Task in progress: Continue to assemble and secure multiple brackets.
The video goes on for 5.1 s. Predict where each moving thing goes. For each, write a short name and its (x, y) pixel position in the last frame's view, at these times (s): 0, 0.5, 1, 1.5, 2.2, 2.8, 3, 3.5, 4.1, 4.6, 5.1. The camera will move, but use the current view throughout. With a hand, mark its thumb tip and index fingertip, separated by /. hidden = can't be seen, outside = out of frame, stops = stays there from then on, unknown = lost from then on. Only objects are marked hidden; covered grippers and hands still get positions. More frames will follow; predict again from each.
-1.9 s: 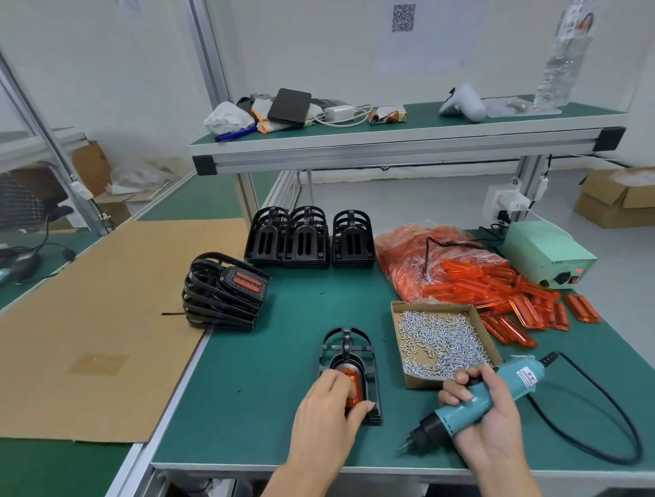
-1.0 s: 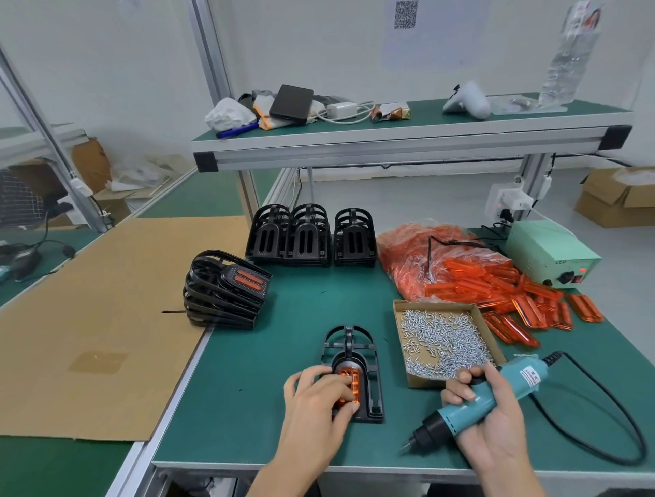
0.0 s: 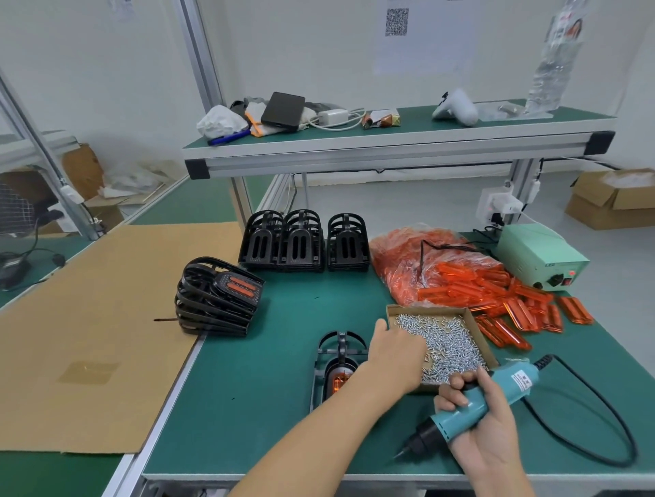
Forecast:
teal electric screwdriver: (474, 408) (474, 407) (475, 407) (477, 406) (462, 384) (451, 361) (440, 346) (428, 333) (368, 294) (362, 302) (357, 299)
small silver screw: hidden hidden hidden hidden (373, 428) (361, 408) (353, 391) (347, 382) hidden hidden hidden
left hand: (404, 361)/(408, 367) (416, 356)/(407, 360) (406, 397)/(396, 399) (373, 413)/(373, 413) (369, 420)/(372, 425) (358, 407)/(359, 416) (347, 392)/(348, 398) (339, 386)/(341, 396) (346, 367)/(338, 371) (350, 369)/(344, 371) (351, 367)/(344, 370)
right hand: (474, 368)/(467, 378) (472, 367)/(468, 378) (474, 367)/(470, 378) (479, 366)/(474, 378) (469, 337)/(452, 353) (450, 318)/(439, 336) (436, 305)/(426, 322) (422, 293)/(413, 312) (341, 270)/(343, 287) (336, 284)/(341, 304) (331, 281)/(335, 300)

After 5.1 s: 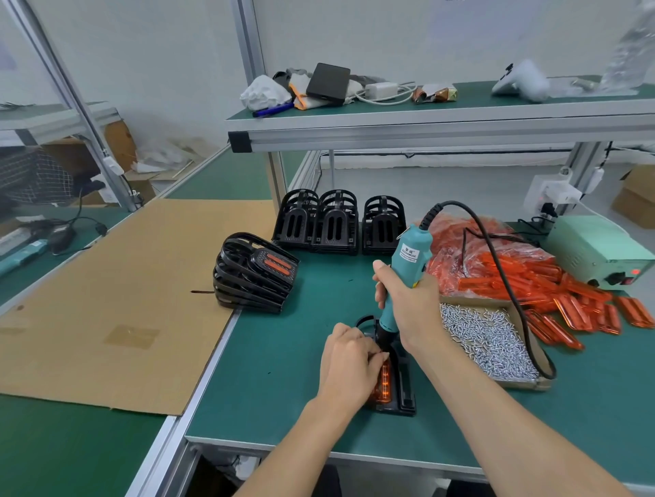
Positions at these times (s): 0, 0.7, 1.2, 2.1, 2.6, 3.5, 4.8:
teal electric screwdriver: (402, 284) (400, 285) (391, 286) (393, 285) (382, 292) (556, 376) (555, 410)
left hand: (388, 352)/(381, 355) (386, 354)/(380, 356) (381, 366)/(377, 354) (380, 414)/(384, 393) (382, 416)/(385, 393) (393, 406)/(394, 385) (450, 351)/(456, 356)
right hand: (377, 263)/(379, 283) (373, 266)/(375, 285) (361, 275)/(365, 288) (367, 275)/(376, 297) (352, 287)/(363, 308) (551, 335)/(539, 350) (563, 372)/(545, 382)

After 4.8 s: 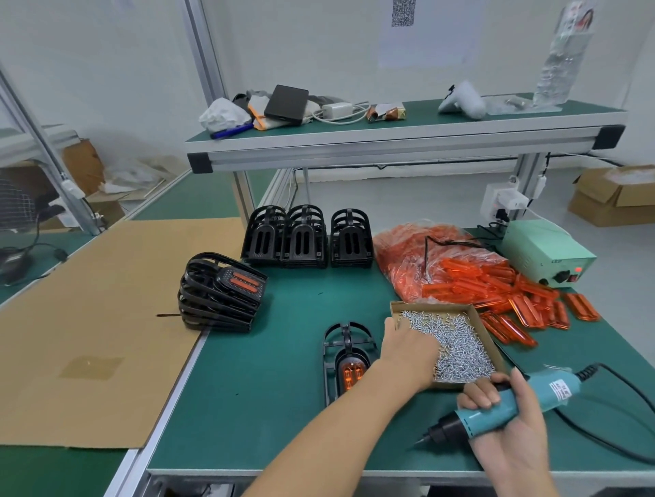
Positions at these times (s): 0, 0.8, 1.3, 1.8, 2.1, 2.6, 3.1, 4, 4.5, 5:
teal electric screwdriver: (507, 407) (495, 352) (479, 353) (440, 320) (386, 316) (375, 319) (360, 323) (382, 327) (429, 302) (508, 413)
orange reflector: (352, 377) (352, 377) (352, 377) (352, 377) (352, 377) (352, 377) (352, 377) (352, 377) (352, 377) (366, 390)
small silver screw: hidden (386, 377) (374, 382) (366, 385) hidden hidden hidden hidden hidden hidden
left hand: (415, 357)/(418, 362) (382, 367)/(389, 386) (371, 384)/(373, 391) (366, 390)/(362, 391) (366, 394)/(362, 391) (363, 396)/(359, 396) (361, 404)/(356, 397) (364, 408)/(359, 396) (361, 404)/(359, 396) (395, 396)/(373, 386)
right hand: (510, 369)/(498, 380) (505, 310)/(490, 326) (489, 310)/(473, 325) (420, 283)/(418, 301) (357, 296)/(363, 314) (345, 303)/(355, 327) (325, 316)/(340, 340) (350, 321)/(356, 327) (407, 276)/(414, 281) (512, 370)/(503, 382)

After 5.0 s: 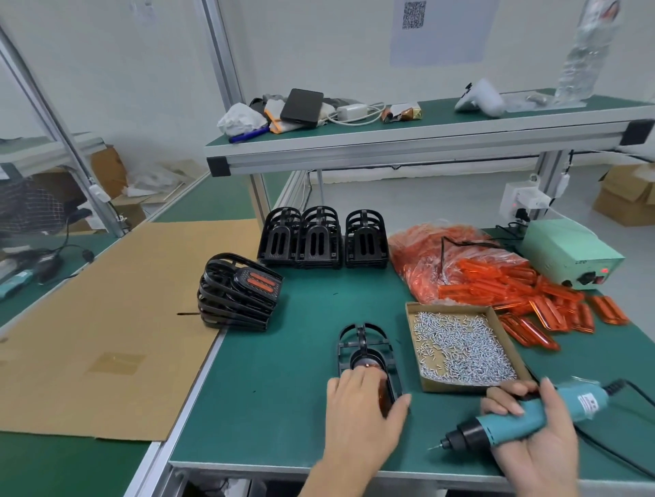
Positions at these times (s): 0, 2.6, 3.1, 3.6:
black plastic bracket: (368, 365) (239, 266) (246, 269) (247, 264)
orange reflector: (383, 390) (256, 269) (265, 276) hidden
left hand: (411, 397)/(389, 387) (241, 281)/(254, 289) (254, 288)/(260, 299) unknown

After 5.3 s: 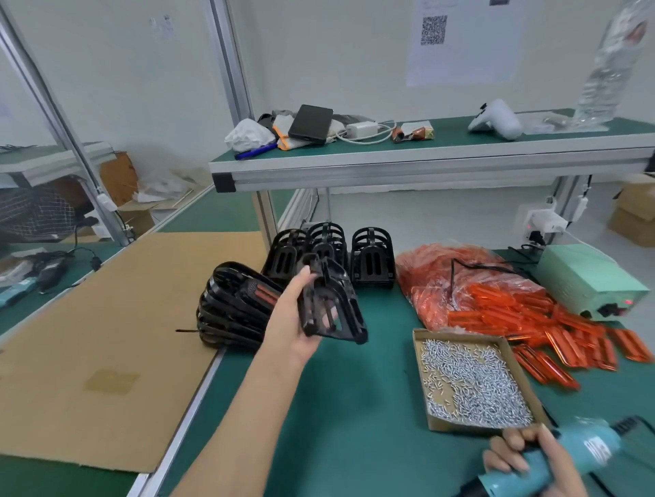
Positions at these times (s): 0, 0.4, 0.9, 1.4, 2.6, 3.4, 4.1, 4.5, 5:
black plastic bracket: hidden (362, 434) (370, 438) (376, 439) stops
orange reflector: hidden hidden hidden hidden (497, 339) (371, 454) (370, 460) stops

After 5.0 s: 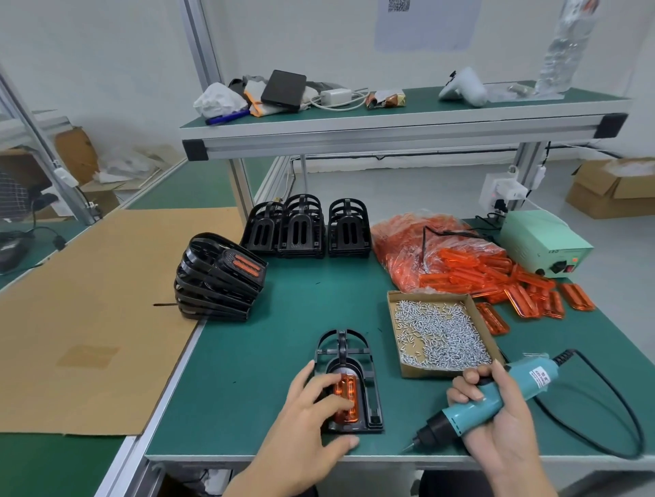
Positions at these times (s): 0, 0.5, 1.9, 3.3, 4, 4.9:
teal electric screwdriver: (486, 404) (487, 403) (488, 403) (489, 353) (451, 323) (442, 317)
left hand: (357, 435)/(355, 404) (362, 418)/(360, 388) (427, 344)/(435, 347) (370, 359)/(365, 361) (349, 358)/(355, 377) (355, 367)/(357, 371)
right hand: (487, 359)/(483, 372) (486, 359)/(483, 372) (486, 362)/(479, 372) (497, 312)/(491, 326) (457, 282)/(452, 299) (439, 277)/(436, 294)

